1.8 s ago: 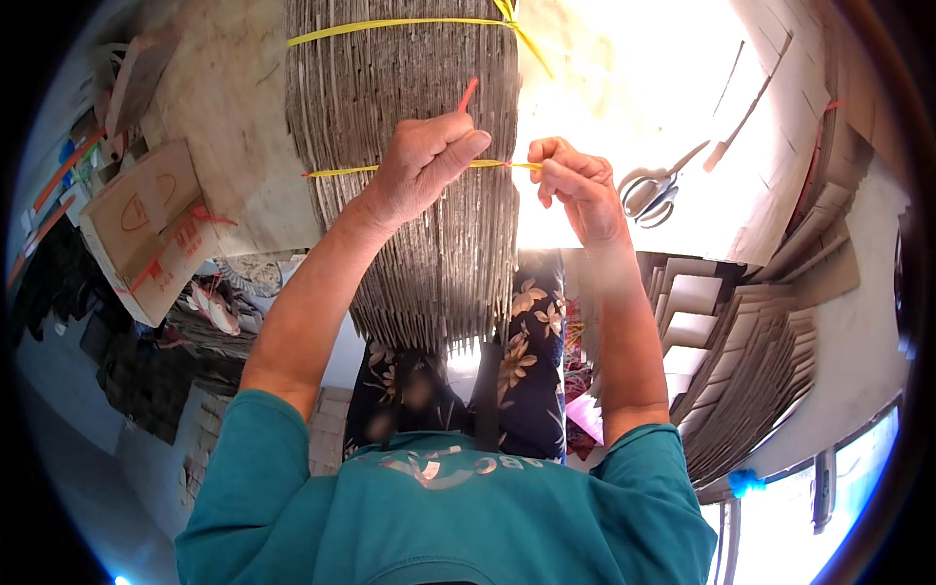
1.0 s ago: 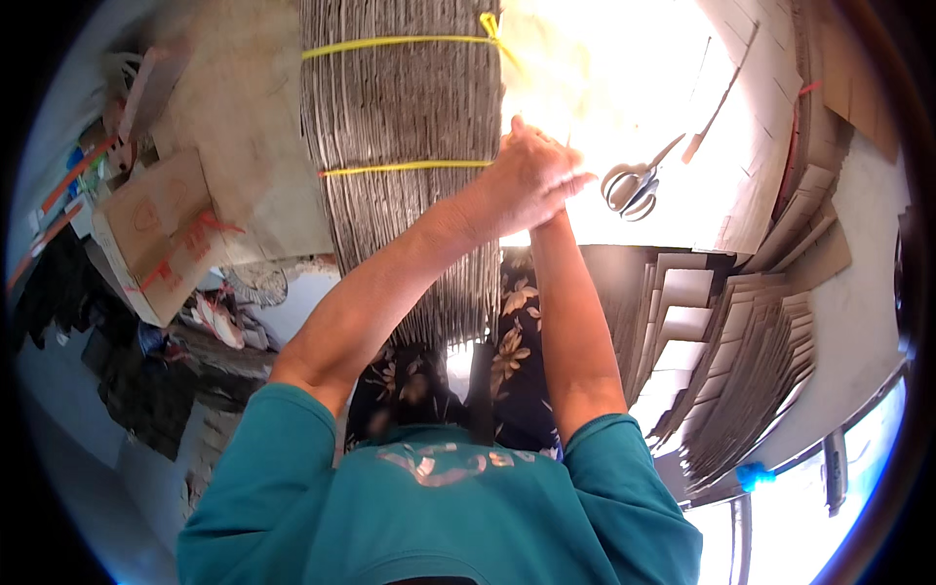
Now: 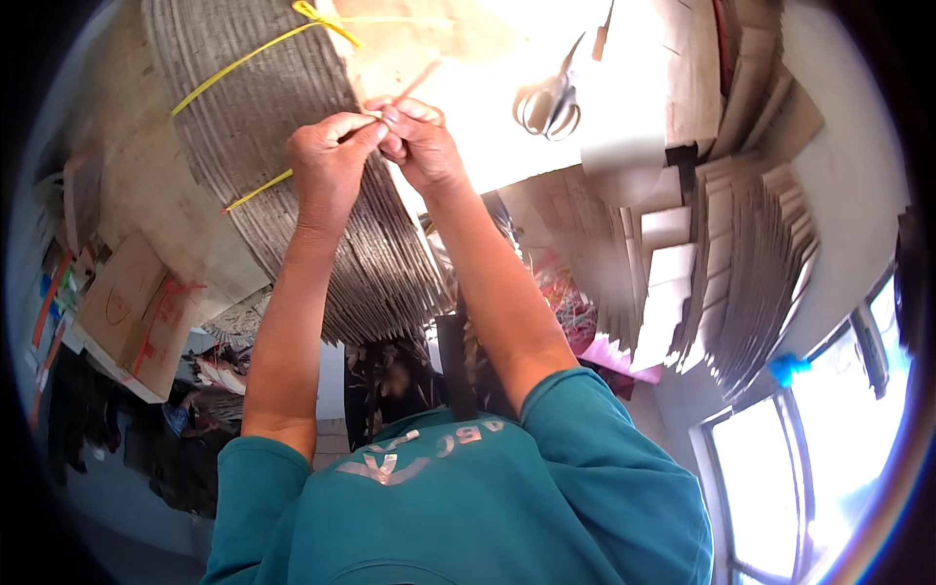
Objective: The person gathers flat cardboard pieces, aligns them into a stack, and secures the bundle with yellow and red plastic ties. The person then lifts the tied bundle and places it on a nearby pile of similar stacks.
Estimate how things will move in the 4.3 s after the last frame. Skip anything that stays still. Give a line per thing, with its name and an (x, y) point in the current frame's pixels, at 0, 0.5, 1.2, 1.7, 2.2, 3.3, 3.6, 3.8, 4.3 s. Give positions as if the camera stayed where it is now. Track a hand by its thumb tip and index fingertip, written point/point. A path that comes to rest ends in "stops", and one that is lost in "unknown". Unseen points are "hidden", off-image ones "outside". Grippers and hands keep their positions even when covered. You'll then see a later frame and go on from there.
bundle of flat cardboard: (292, 146) (292, 146) (292, 146) (292, 146) (292, 146) (199, 289) (219, 429) (225, 465) (286, 510)
joined yellow and red plastic tie: (369, 120) (383, 126) (392, 124) (390, 129) (377, 136) (131, 251) (146, 417) (174, 480) (264, 522)
left hand: (373, 126)/(376, 125) (376, 122)/(376, 123) (390, 130)/(383, 132) (363, 127)/(363, 131) (346, 125)/(336, 121) (175, 468)/(97, 437) outside (372, 574)/(326, 581) (412, 547)/(400, 548)
right hand: (386, 111)/(371, 107) (384, 138)/(397, 119) (393, 146)/(395, 144) (415, 143)/(411, 141) (423, 154)/(403, 137) (303, 165)/(302, 166) (260, 286)/(268, 282) (260, 342)/(270, 334) (281, 444)/(288, 434)

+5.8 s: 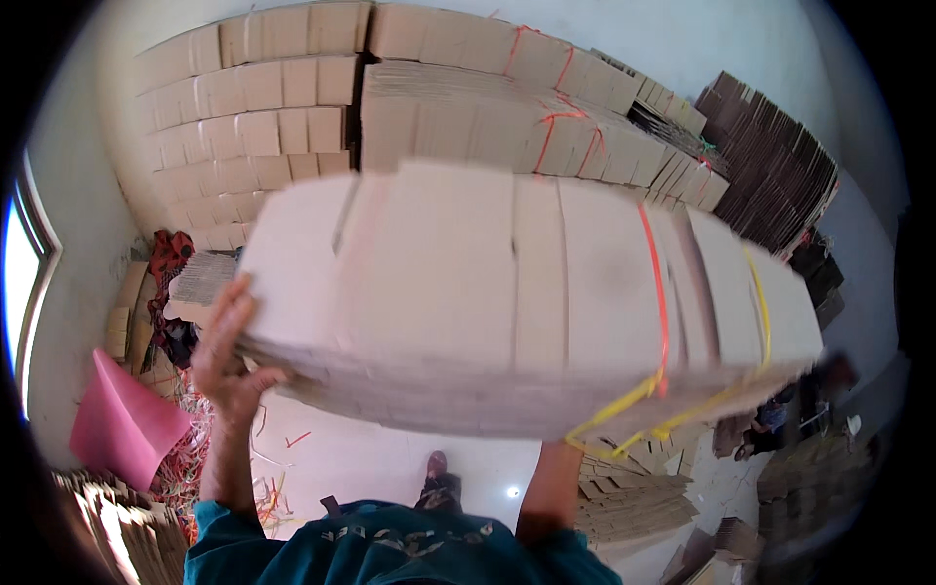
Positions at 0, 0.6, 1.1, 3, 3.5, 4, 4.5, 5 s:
bundle of flat cardboard: (526, 292) (526, 87) (497, 71) (518, 70) (501, 71) (432, 80) (432, 80) hidden
joined yellow and red plastic tie: (661, 344) (626, 94) (570, 46) (509, 98) (538, 81) (281, 263) hidden hidden
left hand: (291, 387)/(245, 296) outside (393, 95)/(353, 55) unknown
right hand: (597, 353)/(577, 340) (604, 109)/(581, 98) (591, 124)/(591, 138) (563, 95)/(584, 72) (528, 45)/(530, 34) (418, 237)/(408, 220) (397, 394)/(405, 397) (263, 416)/(266, 417)

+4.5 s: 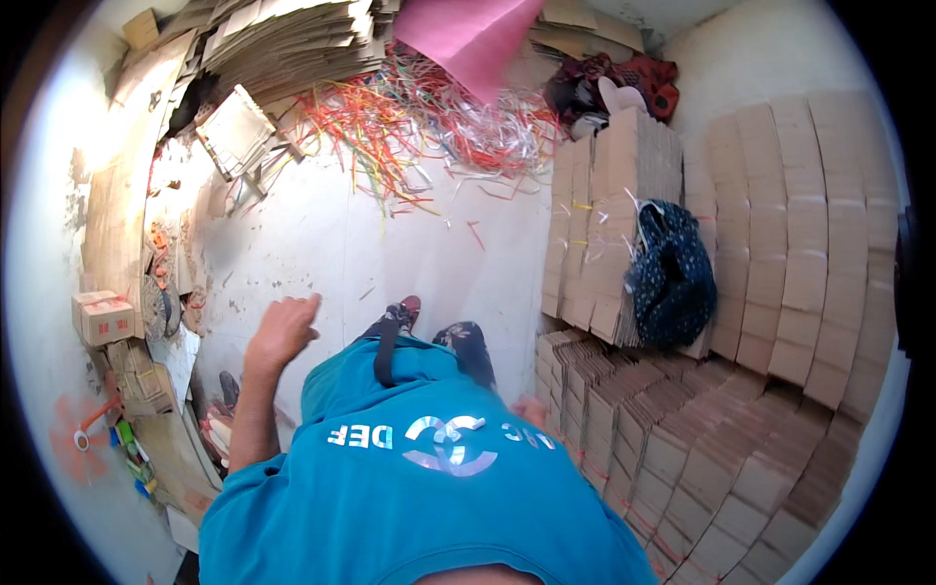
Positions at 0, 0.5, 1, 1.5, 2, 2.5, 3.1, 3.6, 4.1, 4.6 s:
yellow plastic tie: hidden hidden hidden hidden (318, 146) (315, 133) (319, 132) (287, 120) (284, 104) (284, 102)
left hand: (314, 334)/(313, 303) (313, 317)/(306, 287) (245, 247)/(242, 226) (251, 229)/(250, 213) (280, 202)/(276, 187) (278, 200)/(275, 186) (285, 173)/(282, 165) (296, 118)/(304, 128) (278, 106)/(284, 110) (281, 113)/(283, 114)
right hand: (522, 395)/(517, 399) (518, 240)/(515, 242) (400, 177)/(402, 180) (355, 162)/(360, 164) (323, 160)/(329, 153) (330, 143)/(332, 141) (347, 142)/(346, 142) (310, 145)/(306, 146) (298, 124)/(296, 125) (291, 107)/(289, 106)

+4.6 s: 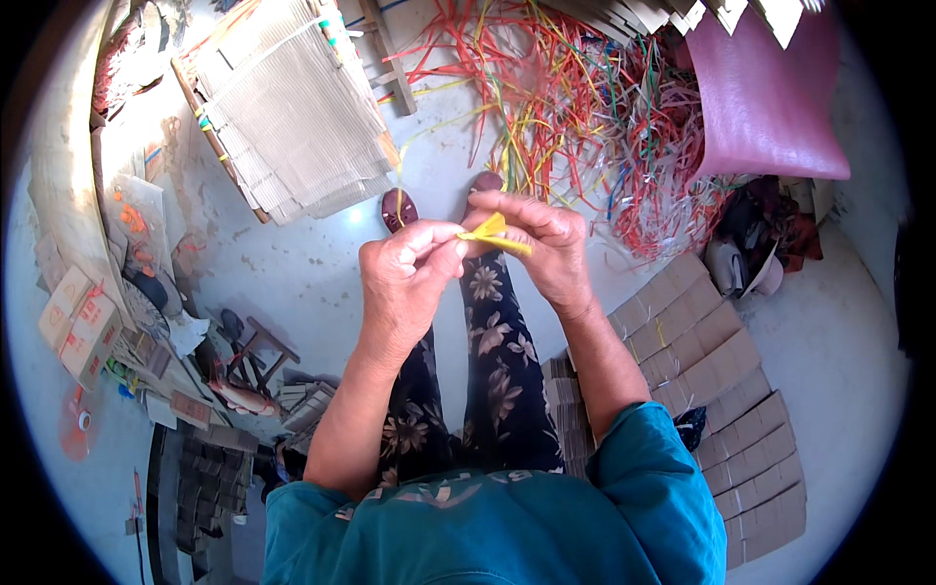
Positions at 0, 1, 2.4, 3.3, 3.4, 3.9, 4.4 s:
yellow plastic tie: (486, 234) (441, 259) (351, 347) (330, 368) (330, 363) (370, 309) (346, 313)
red plastic tie: hidden hidden (489, 100) (438, 247) (402, 300) (417, 304) (405, 317)
left hand: (460, 241)/(462, 234) (407, 286)/(410, 291) (327, 374)/(331, 380) (361, 341)/(371, 303) (362, 331)/(368, 291) (304, 327)/(318, 323) (277, 347)/(288, 349)
right hand: (490, 226)/(478, 191) (480, 230)/(475, 243) (492, 127)/(494, 108) (496, 269)/(492, 266) (469, 297)/(466, 291) (483, 256)/(482, 263) (492, 261)/(501, 261)

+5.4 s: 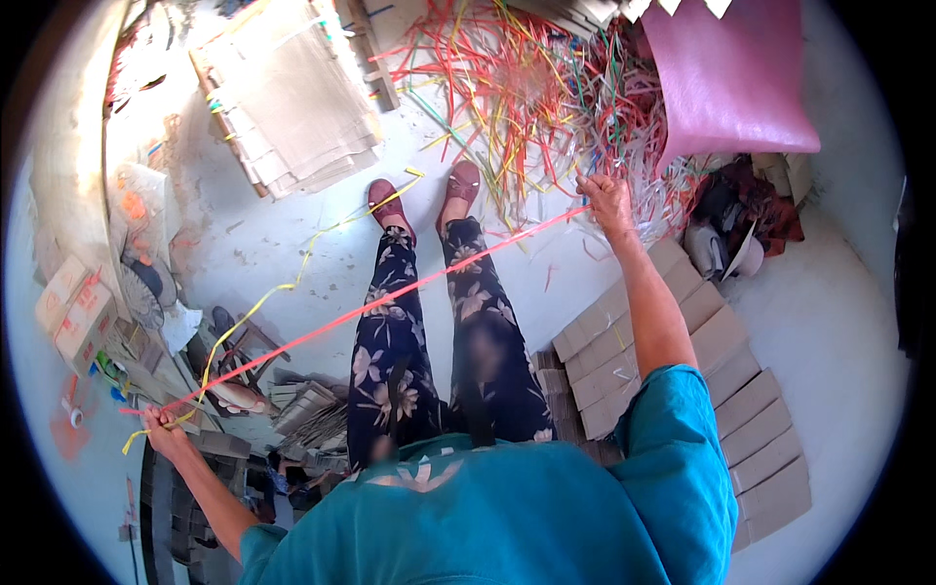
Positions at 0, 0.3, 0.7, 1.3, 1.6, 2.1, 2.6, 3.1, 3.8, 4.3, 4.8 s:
yellow plastic tie: (271, 292) (219, 330) (248, 480) (62, 425) (56, 405) hidden hidden (73, 115) (84, 62) stops
red plastic tie: (388, 298) (289, 432) (252, 553) hidden hidden hidden hidden hidden hidden hidden hidden
left hand: (147, 409)/(148, 403) (160, 474)/(159, 468) (226, 556)/(224, 551) (48, 419)/(45, 410) unknown
right hand: (581, 182)/(582, 193) (569, 200)/(571, 206) (464, 162)/(470, 146) (65, 428)/(79, 423) (48, 382)/(59, 386) unknown

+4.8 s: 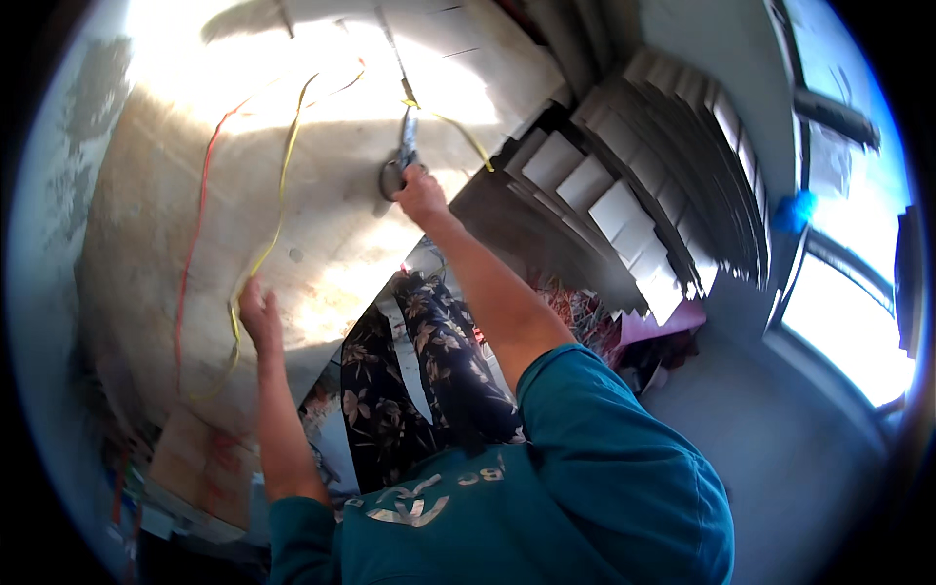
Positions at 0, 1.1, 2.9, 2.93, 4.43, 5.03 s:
left hand: (269, 295)/(257, 279) (395, 241)/(392, 226) (584, 214)/(609, 189) (584, 213)/(609, 188) (708, 173)/(749, 184) (728, 179)/(757, 191)
right hand: (396, 196)/(404, 175) (502, 359)/(499, 355) (610, 259)/(595, 260) (608, 257)/(595, 260) (708, 220)/(688, 210) (704, 207)/(703, 208)

